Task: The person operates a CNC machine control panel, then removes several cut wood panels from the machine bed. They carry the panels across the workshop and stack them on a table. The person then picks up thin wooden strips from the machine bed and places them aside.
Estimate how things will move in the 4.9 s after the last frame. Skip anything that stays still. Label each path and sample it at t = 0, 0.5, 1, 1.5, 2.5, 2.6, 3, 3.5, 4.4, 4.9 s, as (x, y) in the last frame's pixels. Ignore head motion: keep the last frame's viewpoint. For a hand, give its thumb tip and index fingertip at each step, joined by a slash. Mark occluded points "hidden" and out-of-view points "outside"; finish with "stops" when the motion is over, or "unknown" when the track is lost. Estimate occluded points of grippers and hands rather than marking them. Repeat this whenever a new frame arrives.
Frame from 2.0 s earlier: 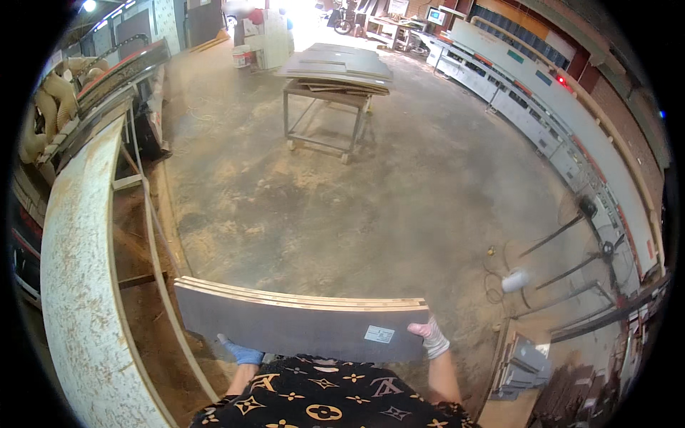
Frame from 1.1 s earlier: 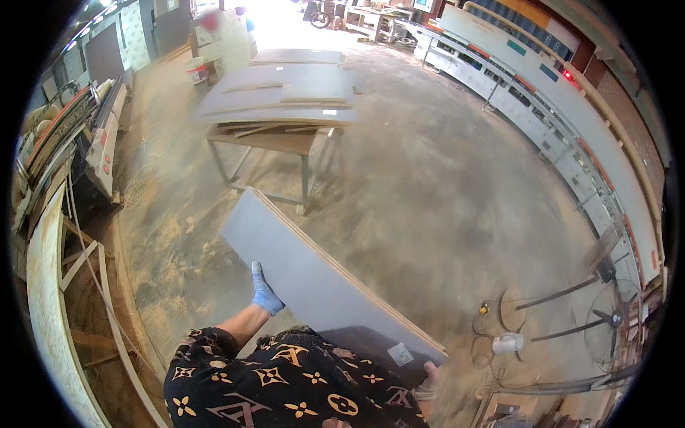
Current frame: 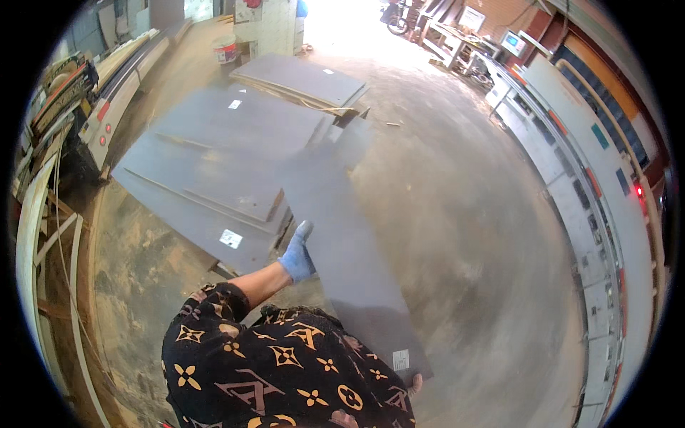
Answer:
stack of narrow grey wood panels: (348, 262) (395, 157) (350, 100) (295, 85) (292, 85) (292, 85) (292, 85) (292, 85) (292, 85) hidden
left hand: (306, 221)/(332, 229) (350, 128)/(365, 135) (343, 104)/(349, 111) (324, 95)/(301, 98) (365, 124)/(355, 127) (361, 143)/(352, 149) (382, 259)/(383, 264) (383, 304)/(381, 309) (265, 414)/(269, 414) (132, 361)/(134, 363)
right hand: (421, 375)/(415, 363) (475, 226)/(462, 222) (417, 117)/(408, 120) (349, 93)/(351, 92) (362, 89)/(357, 86) (351, 81)/(346, 78) (307, 114)/(296, 111) (260, 152)/(255, 140) (234, 164)/(237, 157) (162, 178)/(162, 167)

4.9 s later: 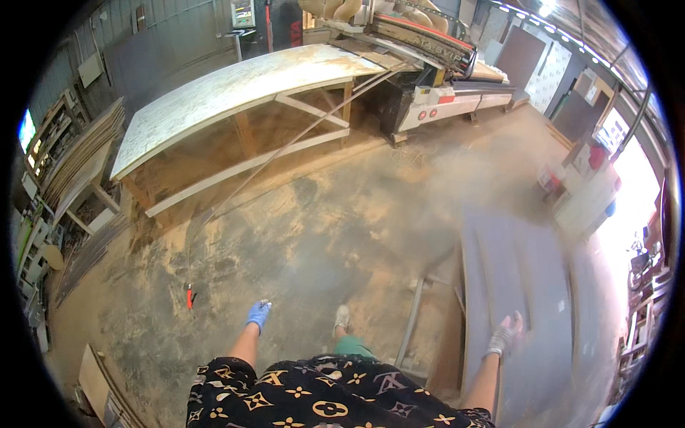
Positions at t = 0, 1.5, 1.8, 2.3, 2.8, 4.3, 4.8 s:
long thin grey wood strip: (280, 153) (280, 153) (280, 153) (336, 133) (332, 132) (306, 84) (248, 74)
short thin wood strip: hidden (374, 84) (374, 84) (375, 87) (376, 83) (364, 53) (334, 42)
L-shaped grey wood offcut: hidden hidden hidden (393, 55) (388, 49) (382, 38) (360, 40)
left hand: (270, 306)/(268, 303) (327, 144)/(325, 148) (334, 133)/(331, 139) (332, 125)/(337, 125) (336, 123)/(337, 122) (290, 63)/(295, 64) (246, 27)/(248, 31)
right hand: (506, 319)/(515, 312) (399, 141)/(400, 142) (394, 128)/(395, 130) (394, 118)/(396, 123) (394, 94)/(396, 95) (390, 72)/(389, 70) (353, 74)/(351, 74)

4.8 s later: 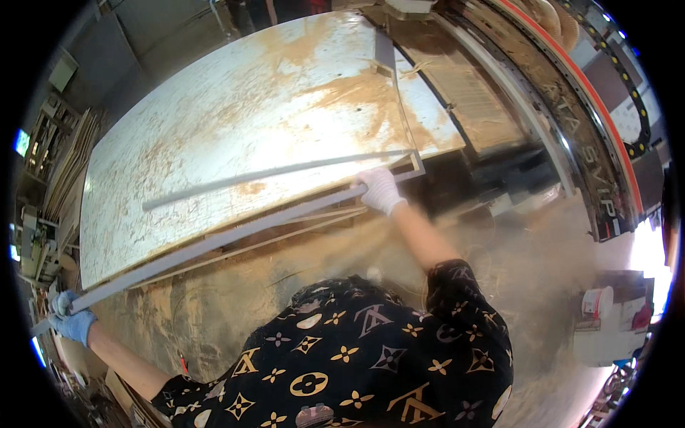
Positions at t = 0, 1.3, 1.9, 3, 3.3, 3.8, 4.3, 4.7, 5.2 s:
long thin grey wood strip: (123, 281) (92, 311) (121, 364) (142, 394) (164, 402) (121, 333) (159, 218) (174, 131) (325, 178)
short thin wood strip: (268, 173) (425, 21) (369, 84) stops
L-shaped grey wood offcut: (399, 98) (344, 91) (326, 100) (312, 117) (333, 91) (299, 92) (278, 114) stops
right hand: (361, 193)/(359, 188) (395, 76)/(397, 84) (364, 139)/(370, 139) (373, 157)/(371, 165) (381, 118)/(386, 123) (325, 115)/(325, 125) (158, 202)/(169, 185) (168, 158)/(174, 150) (393, 245)/(402, 240)

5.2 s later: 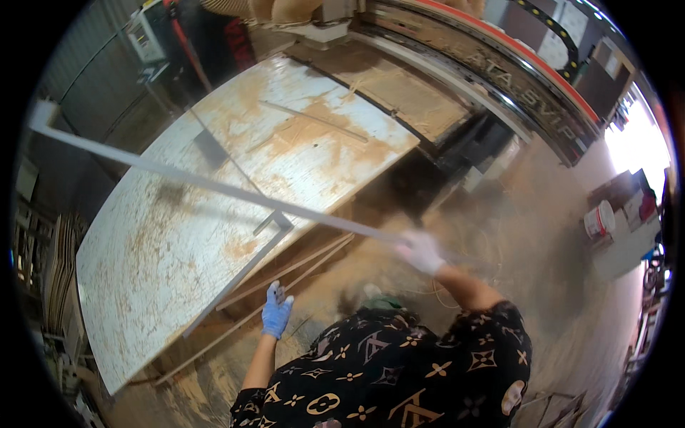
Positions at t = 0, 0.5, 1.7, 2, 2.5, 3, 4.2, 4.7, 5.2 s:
long thin grey wood strip: (310, 215) (456, 243) (497, 211) (476, 217) (491, 180) (450, 154) (468, 196) (438, 218) (413, 247)
left hand: (290, 301)/(276, 283) (327, 287)/(322, 273) (409, 273)/(402, 267) (406, 275)/(397, 270) (379, 294)/(372, 290) (349, 331)/(341, 328) (387, 289)/(380, 287) (393, 279)/(385, 277) (315, 198)/(329, 200)
right hand: (393, 249)/(399, 242) (512, 314)/(519, 317) (522, 310)/(528, 300) (505, 285)/(510, 275) (512, 232)/(516, 224) (462, 185)/(467, 181) (503, 266)/(505, 260) (489, 283)/(489, 276) (514, 294)/(516, 289)

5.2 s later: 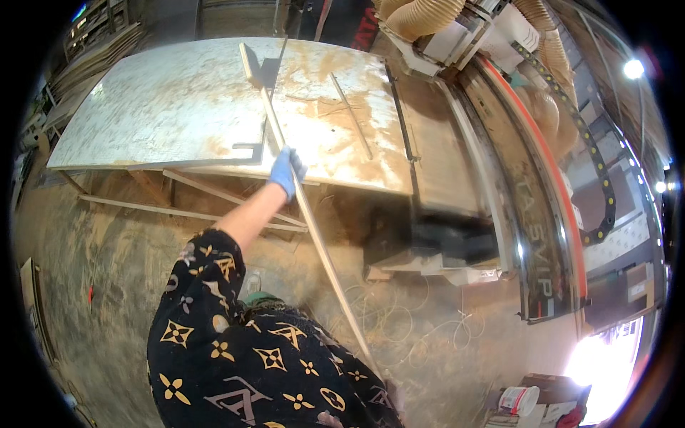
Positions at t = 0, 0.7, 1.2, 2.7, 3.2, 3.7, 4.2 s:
long thin grey wood strip: (321, 251) (361, 339) (395, 364) (297, 141) (336, 218) (461, 295) hidden
small grey offcut with rectangular tab: hidden hidden (247, 291) (304, 142) (304, 142) (304, 142) hidden
left hand: (286, 147)/(293, 156) (290, 213)/(283, 205) (223, 272)/(222, 280) (299, 254)/(305, 244) (354, 255)/(359, 255) (451, 344)/(452, 343) (488, 391)/(486, 384)
right hand: (378, 381)/(383, 379) (397, 376)/(403, 378) (372, 376)/(372, 380) (258, 139)/(274, 140) (333, 322)/(349, 320) (356, 421)/(357, 421) outside

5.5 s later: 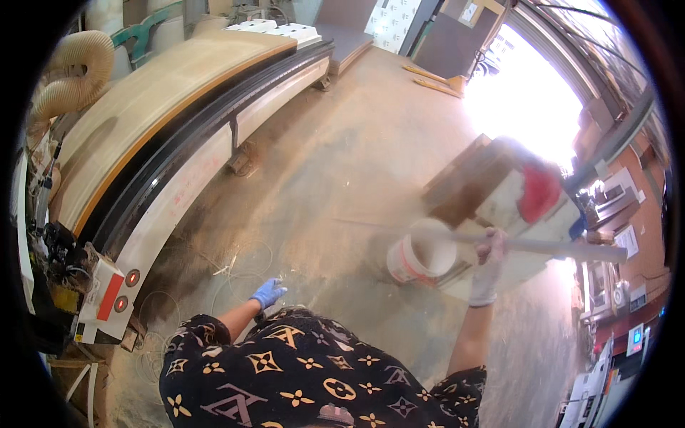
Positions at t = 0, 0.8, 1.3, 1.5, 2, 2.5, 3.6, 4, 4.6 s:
long thin grey wood strip: (487, 241) (497, 155) (494, 176) (494, 176) hidden hidden hidden hidden hidden
left hand: (287, 290)/(282, 283) (295, 304)/(290, 306) (327, 337)/(320, 340) (335, 371)/(330, 373) outside outside outside unknown
right hand: (500, 236)/(493, 234) (512, 147)/(513, 154) (396, 210)/(395, 210) (312, 334)/(302, 331) (301, 321)/(297, 315) (166, 384)/(163, 377) unknown

